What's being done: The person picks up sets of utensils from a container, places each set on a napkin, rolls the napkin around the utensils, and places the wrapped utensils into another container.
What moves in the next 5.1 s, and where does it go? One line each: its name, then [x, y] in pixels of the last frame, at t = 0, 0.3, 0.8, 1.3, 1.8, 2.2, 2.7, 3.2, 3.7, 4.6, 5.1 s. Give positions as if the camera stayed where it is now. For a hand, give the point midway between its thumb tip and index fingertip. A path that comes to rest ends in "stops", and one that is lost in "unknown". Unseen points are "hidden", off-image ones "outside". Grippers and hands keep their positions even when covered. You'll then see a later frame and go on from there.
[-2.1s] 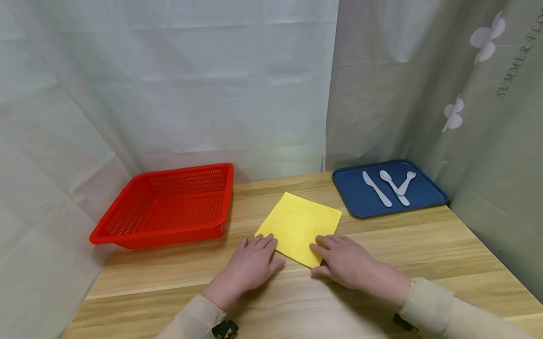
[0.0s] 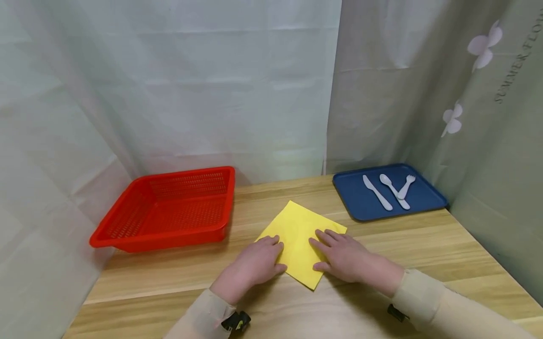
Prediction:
left hand: [274, 257] [275, 260] [273, 261] [272, 264] [271, 265] stops

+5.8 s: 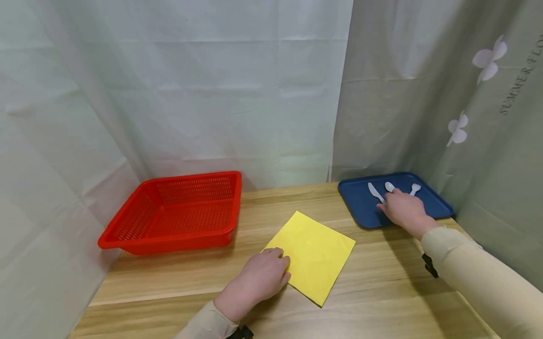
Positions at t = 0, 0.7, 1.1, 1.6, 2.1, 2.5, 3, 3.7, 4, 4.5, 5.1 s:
white plastic knife: [382, 200] [383, 200] [383, 200] [382, 199] [380, 199] [380, 197] [372, 195] [354, 198] [350, 198] [340, 203] [323, 216]
right hand: [376, 206] [381, 208] [381, 208] [380, 203] [378, 207] [377, 205] [367, 202] [350, 207] [343, 206] [330, 211] [313, 223]

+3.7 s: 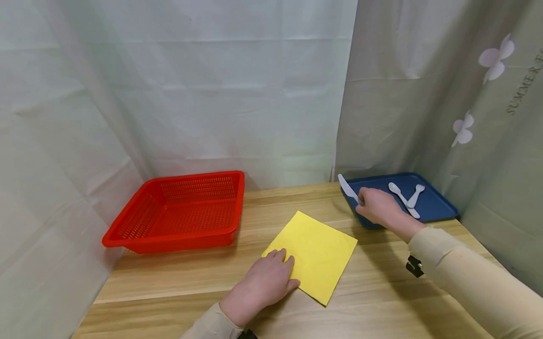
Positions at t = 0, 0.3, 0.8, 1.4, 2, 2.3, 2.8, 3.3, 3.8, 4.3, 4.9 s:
white plastic knife: [357, 199] [353, 198] [343, 204] [326, 216] [311, 225] [307, 227] [302, 230] [300, 232] [301, 234] stops
right hand: [353, 207] [346, 207] [333, 211] [316, 223] [303, 231] [298, 233] [292, 234] [291, 236] [293, 239] stops

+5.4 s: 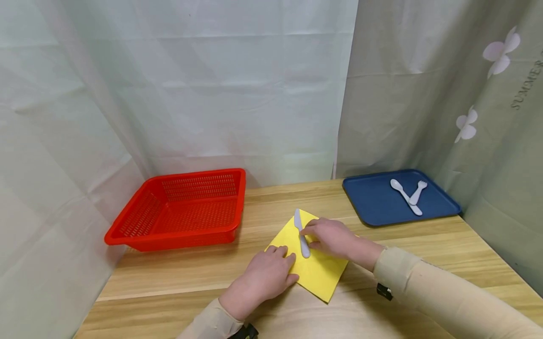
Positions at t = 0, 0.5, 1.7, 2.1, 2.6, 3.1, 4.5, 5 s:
right hand: [297, 242] [297, 244] [299, 234] [301, 228] [305, 220] [312, 216] [339, 203] [350, 200]

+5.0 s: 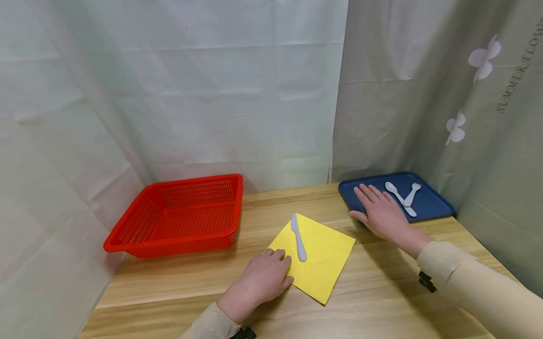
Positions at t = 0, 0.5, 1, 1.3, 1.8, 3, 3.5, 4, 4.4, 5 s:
right hand: [345, 202] [354, 198] [363, 195] [365, 194] [372, 192] [387, 190] [391, 192] [394, 197] [396, 199] [402, 203]

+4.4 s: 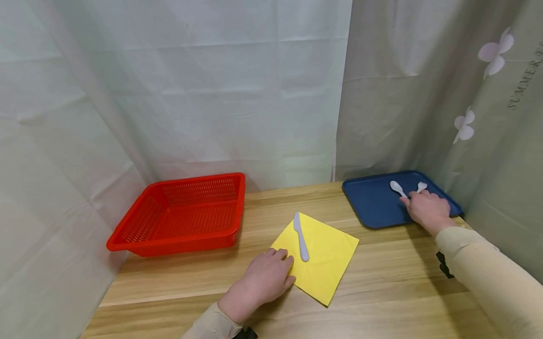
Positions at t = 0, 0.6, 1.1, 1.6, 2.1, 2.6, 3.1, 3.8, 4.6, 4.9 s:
white plastic fork: [418, 193] [421, 194] [420, 195] [419, 196] [417, 196] [414, 196] [416, 191] [407, 187] [401, 185] [394, 185]
right hand: [401, 199] [408, 203] [412, 204] [413, 201] [415, 199] [417, 198] [416, 197] [406, 191] [398, 191] [391, 192]

